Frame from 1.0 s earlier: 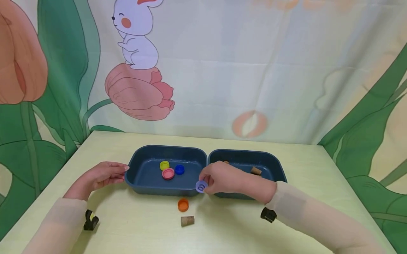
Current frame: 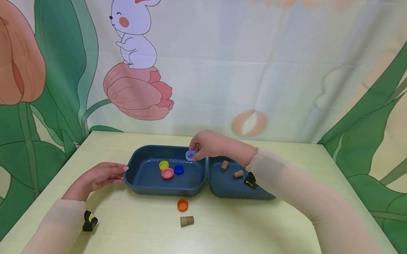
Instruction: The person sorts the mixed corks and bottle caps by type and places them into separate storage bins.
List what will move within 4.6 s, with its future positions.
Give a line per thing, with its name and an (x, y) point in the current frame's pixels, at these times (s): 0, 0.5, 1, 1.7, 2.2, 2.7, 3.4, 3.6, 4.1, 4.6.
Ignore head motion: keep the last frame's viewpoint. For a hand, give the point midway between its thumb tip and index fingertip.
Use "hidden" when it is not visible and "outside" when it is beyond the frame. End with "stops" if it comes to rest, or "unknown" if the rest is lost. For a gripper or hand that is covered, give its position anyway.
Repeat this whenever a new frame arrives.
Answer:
light purple bottle cap: (191, 155) (182, 150) (174, 147) (170, 150) (169, 156) (171, 161) (171, 165) stops
right hand: (189, 153) (181, 148) (173, 145) (170, 148) (169, 153) (172, 157) stops

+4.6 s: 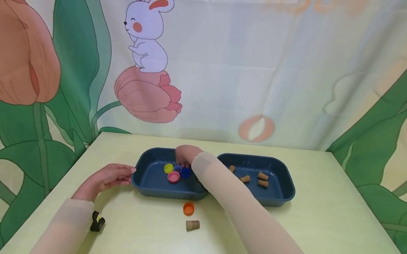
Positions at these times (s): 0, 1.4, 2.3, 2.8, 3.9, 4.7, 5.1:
brown cork: (193, 225) (193, 225) (193, 225) (193, 225) (192, 224) (194, 222) (203, 220)
right hand: (178, 162) (192, 149) (197, 195) (196, 213) (193, 214) (195, 211) (203, 210)

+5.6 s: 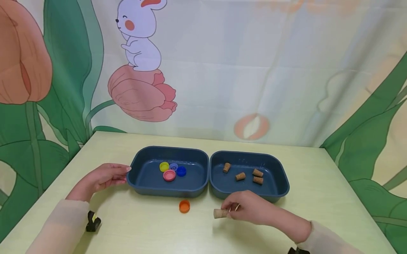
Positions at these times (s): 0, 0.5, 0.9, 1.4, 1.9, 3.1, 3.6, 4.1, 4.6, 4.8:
brown cork: (221, 213) (234, 206) (239, 194) (241, 174) (239, 158) (231, 162) (226, 171) (224, 178) (223, 181) (224, 182)
right hand: (217, 204) (229, 197) (234, 187) (236, 168) (235, 153) (226, 157) (221, 165) (219, 170) (218, 172) (218, 173)

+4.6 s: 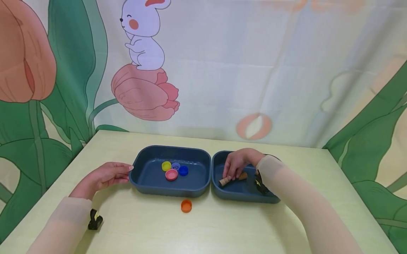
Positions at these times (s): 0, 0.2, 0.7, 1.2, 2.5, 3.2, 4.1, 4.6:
brown cork: (225, 181) (225, 182) (225, 183) (234, 190) stops
right hand: (220, 173) (220, 173) (220, 174) (220, 173) (223, 166) (202, 189) (185, 197) (184, 198)

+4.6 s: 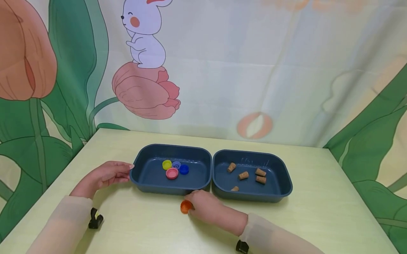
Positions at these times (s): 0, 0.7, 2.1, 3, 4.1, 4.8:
orange bottle cap: (186, 207) (183, 211) (193, 185) (177, 156) (159, 159) (158, 163)
right hand: (184, 197) (184, 202) (193, 180) (178, 153) (160, 155) (160, 158)

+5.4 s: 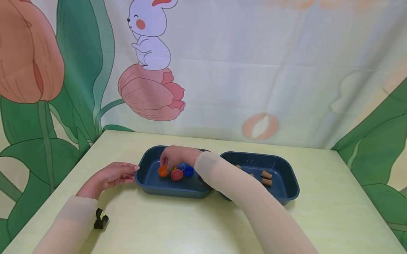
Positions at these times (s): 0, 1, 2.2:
orange bottle cap: (163, 171) (156, 182) (156, 182)
right hand: (165, 165) (163, 167) (208, 176)

